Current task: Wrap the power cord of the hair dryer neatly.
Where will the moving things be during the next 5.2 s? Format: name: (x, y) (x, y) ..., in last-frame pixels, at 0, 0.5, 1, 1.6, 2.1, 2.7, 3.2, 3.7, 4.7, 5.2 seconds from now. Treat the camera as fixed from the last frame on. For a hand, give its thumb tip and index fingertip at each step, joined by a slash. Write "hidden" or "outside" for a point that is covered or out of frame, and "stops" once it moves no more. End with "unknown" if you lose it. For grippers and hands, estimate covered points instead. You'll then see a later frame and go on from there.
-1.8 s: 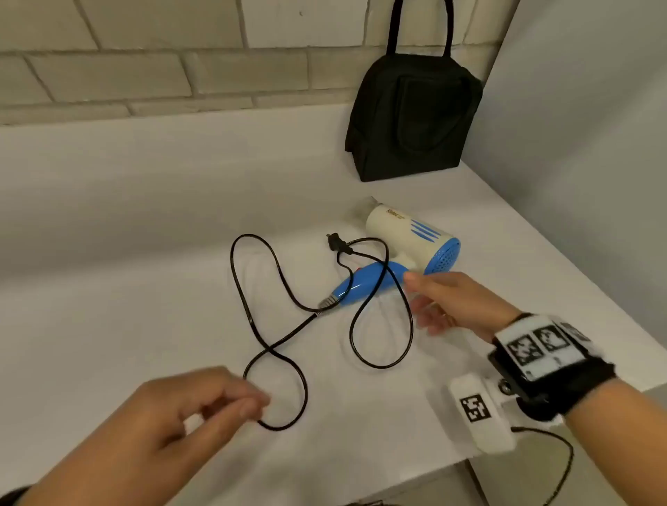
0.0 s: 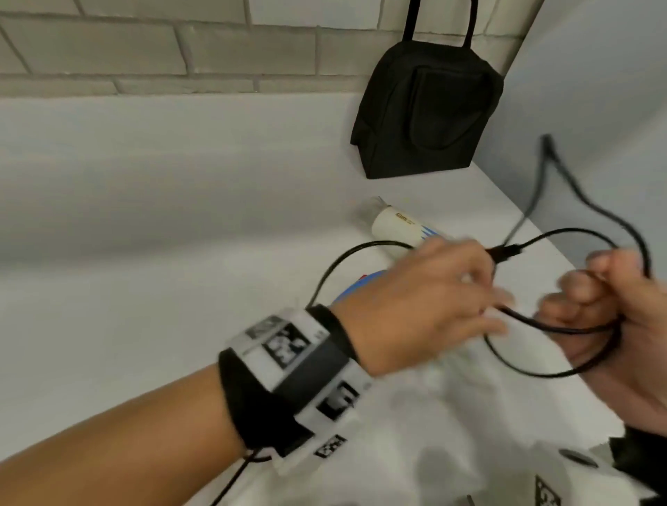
white and blue hair dryer: (404, 232) hidden hidden (255, 225) (249, 224) (181, 220) (183, 222) (230, 245) (206, 245) (206, 245)
black power cord with plug: hidden hidden hidden (331, 240) (280, 317) (438, 344) (331, 305) (353, 257) (282, 296) (320, 334)

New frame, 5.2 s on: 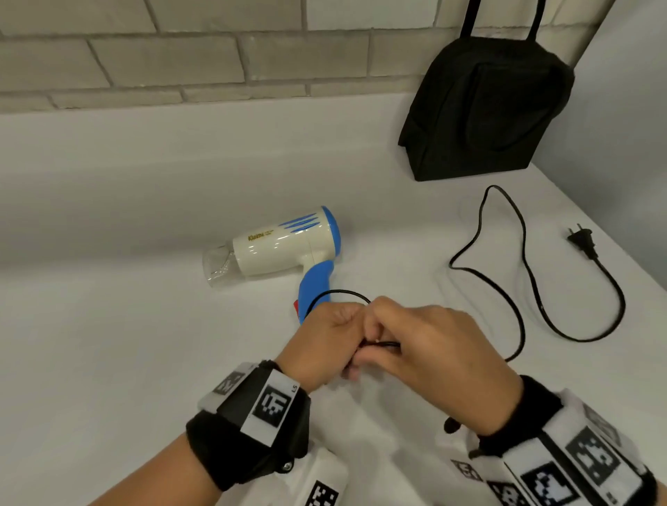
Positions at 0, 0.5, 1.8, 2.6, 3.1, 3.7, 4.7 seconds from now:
black power cord with plug: (375, 339) (398, 319) (341, 268) (317, 253) (379, 316) (353, 314) (322, 284)
left hand: (383, 302)/(377, 353) (399, 330)/(385, 377) (306, 245)/(332, 298) (351, 233)/(354, 274) (379, 282)/(373, 352) (337, 277)/(329, 312) (277, 243)/(284, 293)
right hand: (347, 357)/(368, 342) (373, 353)/(366, 330) (340, 246)/(338, 277) (348, 325)/(336, 328) (375, 298)/(352, 253) (340, 278)/(342, 287) (365, 314)/(383, 318)

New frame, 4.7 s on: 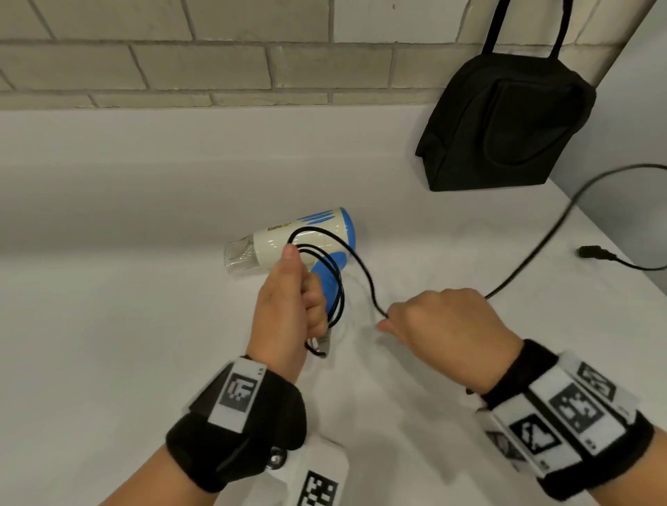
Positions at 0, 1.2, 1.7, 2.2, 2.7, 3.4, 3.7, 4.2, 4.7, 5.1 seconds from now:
black power cord with plug: (333, 284) (360, 304) (355, 316) (323, 302) (347, 265) (389, 308) (374, 319) (377, 308) (366, 317) (365, 322)
left hand: (294, 241)/(297, 289) (365, 284)/(354, 305) (321, 265)/(313, 307) (266, 259)/(265, 306) (344, 245)/(344, 284) (391, 277)/(368, 334) (365, 274)/(344, 325) (372, 293)/(374, 303) (339, 336)/(344, 326) (319, 264)/(340, 313)
right hand: (374, 316)/(391, 321) (365, 279)/(361, 278) (353, 285)/(346, 283) (443, 262)/(446, 267) (423, 380)/(391, 366) (372, 329)/(347, 273) (359, 308)/(374, 299) (389, 273)/(387, 276) (374, 277)/(361, 267) (357, 288)/(363, 285)

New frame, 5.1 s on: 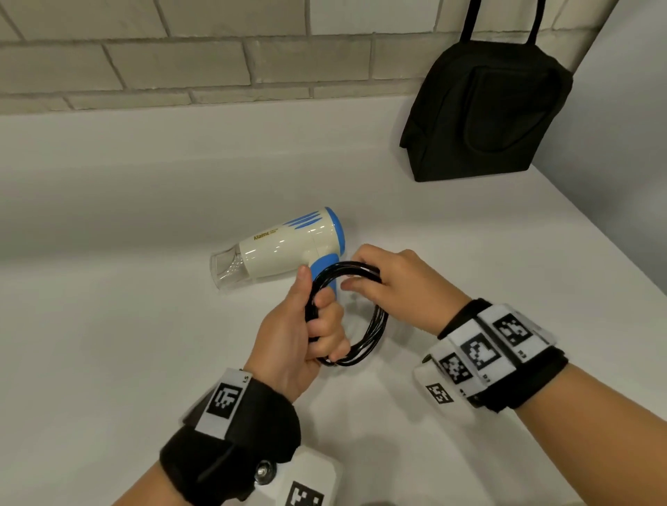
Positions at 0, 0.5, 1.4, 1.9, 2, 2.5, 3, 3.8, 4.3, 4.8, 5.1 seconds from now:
black power cord with plug: (348, 313) (345, 323) (341, 298) (350, 293) (347, 288) (361, 309) (380, 343) (356, 350) (363, 348) (367, 330) (357, 327)
left hand: (300, 258)/(321, 305) (295, 276)/(300, 323) (288, 251)/(291, 299) (296, 242)/(294, 298) (283, 236)/(288, 292) (323, 252)/(322, 305) (406, 292)/(378, 330) (362, 335)/(348, 344) (373, 305)/(342, 321) (355, 298)/(364, 288) (344, 293)/(355, 284)
right hand: (340, 281)/(346, 278) (479, 269)/(471, 279) (394, 338)/(390, 344) (411, 330)/(398, 334) (393, 322)/(384, 327) (397, 427)/(413, 421) (373, 319)/(371, 319) (372, 320)/(339, 286) (366, 317)/(353, 303) (365, 286)/(377, 270) (367, 308)/(361, 286)

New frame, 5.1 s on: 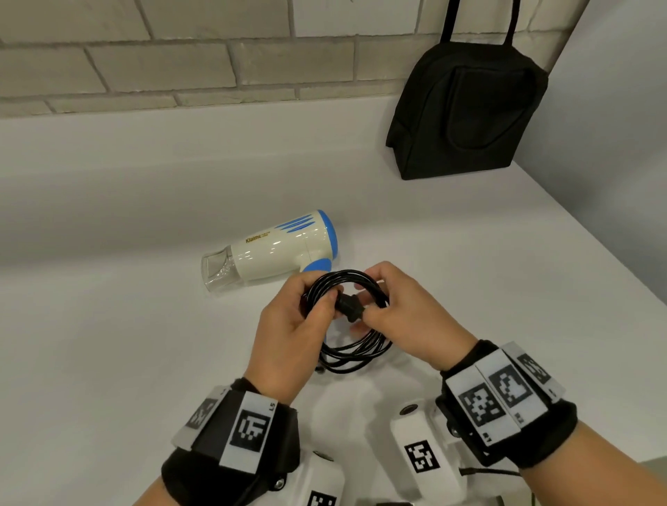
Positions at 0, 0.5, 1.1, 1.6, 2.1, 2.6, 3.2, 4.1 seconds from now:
black power cord with plug: (348, 320) (348, 309) (338, 287) (336, 290) (344, 303) (344, 324) (354, 314) (355, 305)
left hand: (334, 287)/(344, 277) (331, 299)/(351, 275) (312, 303)/(337, 265) (311, 318)/(314, 267) (318, 324)/(327, 297) (319, 332)/(350, 295) (330, 313)/(356, 272) (349, 285)/(345, 259)
right hand: (357, 302)/(351, 280) (367, 283)/(359, 269) (360, 249)/(357, 258) (368, 255)/(362, 251) (361, 273)/(343, 287) (333, 314)/(321, 272) (355, 256)/(360, 257) (392, 216)/(380, 233)

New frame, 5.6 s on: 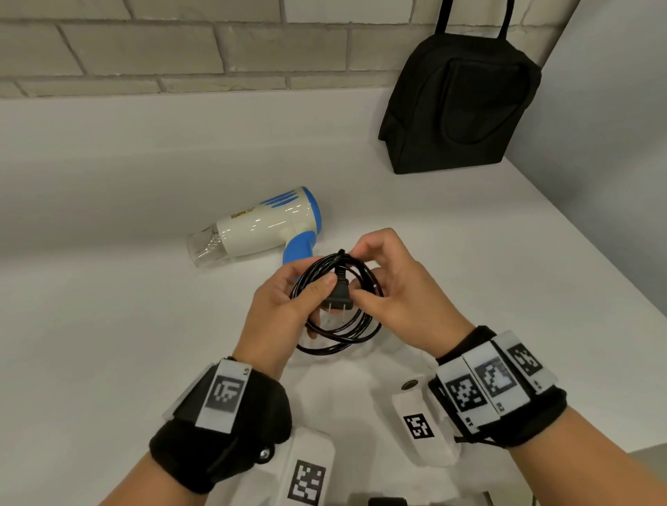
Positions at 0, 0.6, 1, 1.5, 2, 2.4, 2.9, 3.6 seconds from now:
black power cord with plug: (339, 303) (327, 300) (329, 292) (326, 299) (318, 307) (341, 293) (325, 309) (303, 337)
left hand: (333, 273)/(333, 260) (320, 262)/(332, 257) (326, 269)/(333, 231) (323, 265)/(330, 245) (304, 262)/(316, 245) (325, 276)/(333, 280) (309, 302)/(310, 258) (304, 316)/(303, 281)
right hand: (347, 289)/(350, 260) (330, 282)/(331, 276) (336, 279)/(329, 262) (339, 284)/(336, 276) (341, 290)/(327, 280) (371, 248)/(371, 241) (334, 249)/(338, 254) (318, 334)/(322, 306)

